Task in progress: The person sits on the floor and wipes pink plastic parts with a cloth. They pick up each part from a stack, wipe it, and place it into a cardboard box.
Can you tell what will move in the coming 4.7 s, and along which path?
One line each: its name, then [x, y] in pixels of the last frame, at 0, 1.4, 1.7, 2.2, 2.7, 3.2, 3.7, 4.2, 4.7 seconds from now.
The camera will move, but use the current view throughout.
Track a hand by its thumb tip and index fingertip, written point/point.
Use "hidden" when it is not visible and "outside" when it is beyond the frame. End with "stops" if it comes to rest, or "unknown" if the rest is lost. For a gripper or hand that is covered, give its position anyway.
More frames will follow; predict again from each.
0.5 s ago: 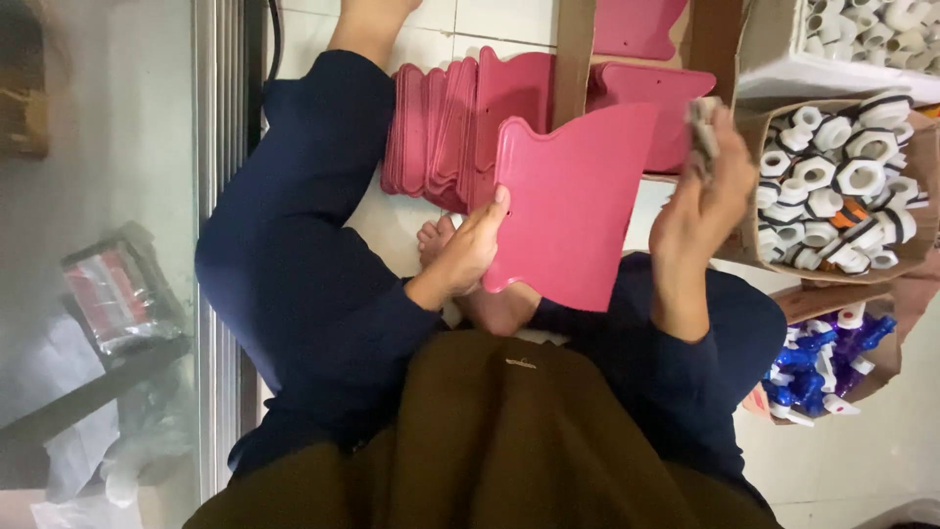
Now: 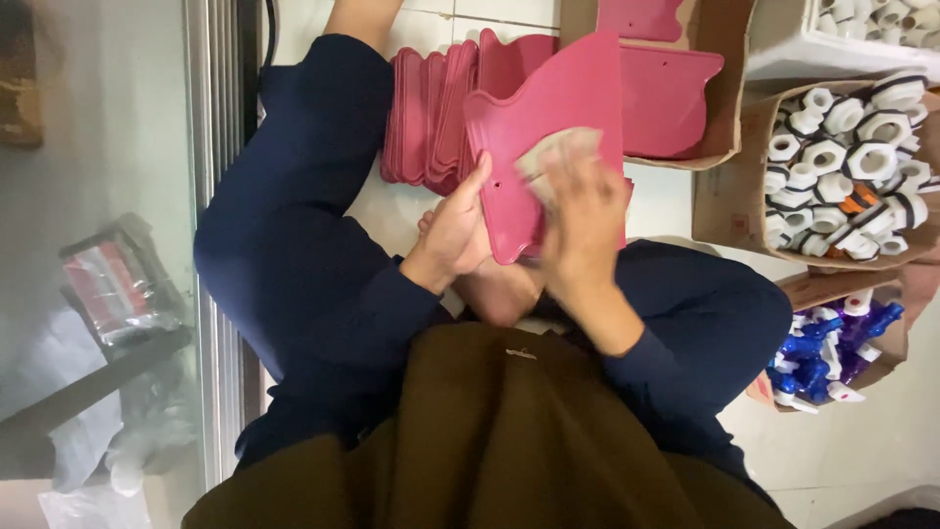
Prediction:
pink plastic scraper plate: [546, 135] [521, 129] [542, 171] [578, 173] [589, 136] [520, 140] [550, 178] [565, 208] [567, 212]
beige wiping cloth: [555, 157] [581, 207] [597, 150] [654, 234] [636, 239] [678, 215] [578, 167] [636, 124] [529, 172]
left hand: [499, 148]/[552, 153] [452, 124]/[500, 119] [481, 146]/[522, 152] [539, 227]/[579, 184] [526, 191]/[533, 149] [472, 144]/[485, 142] [480, 176]/[488, 187] [499, 192]/[503, 219] [510, 184]/[482, 201]
right hand: [558, 202]/[548, 158] [585, 238]/[572, 202] [614, 174]/[587, 148] [701, 176]/[648, 181] [647, 210]/[645, 200] [680, 203]/[692, 189] [572, 187]/[570, 149] [649, 137]/[641, 117] [536, 202]/[516, 174]

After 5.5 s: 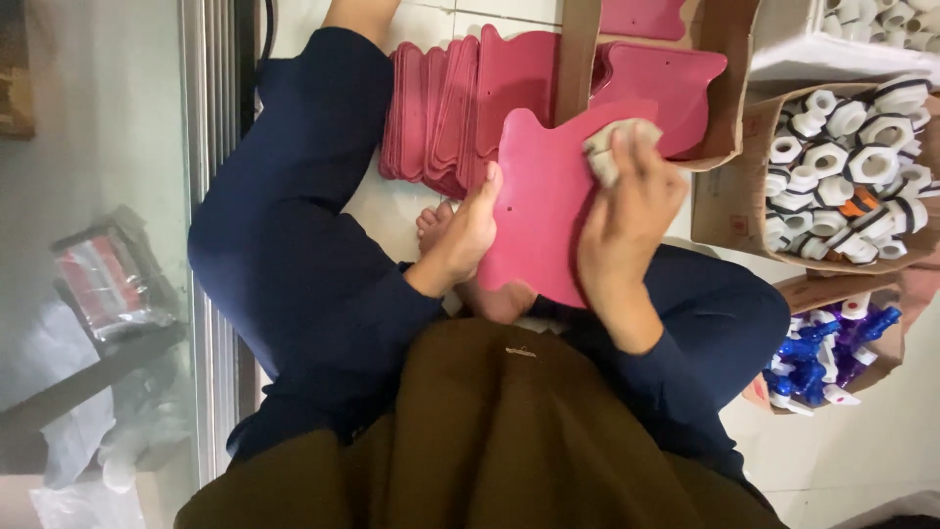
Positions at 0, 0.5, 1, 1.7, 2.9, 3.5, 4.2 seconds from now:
pink plastic scraper plate: [555, 203] [536, 146] [505, 128] [661, 111] outside outside outside
beige wiping cloth: [614, 148] [589, 168] [612, 186] [689, 236] hidden hidden [606, 172]
left hand: [494, 186]/[466, 194] [456, 144]/[489, 155] [411, 127]/[455, 120] [550, 249]/[546, 159] [517, 191]/[528, 162] [516, 190]/[526, 161] [485, 151]/[483, 123]
right hand: [610, 177]/[603, 138] [587, 197]/[579, 161] [612, 209]/[606, 181] [738, 187]/[725, 202] [611, 70]/[647, 15] [648, 26]/[641, 20] [601, 139]/[622, 149]

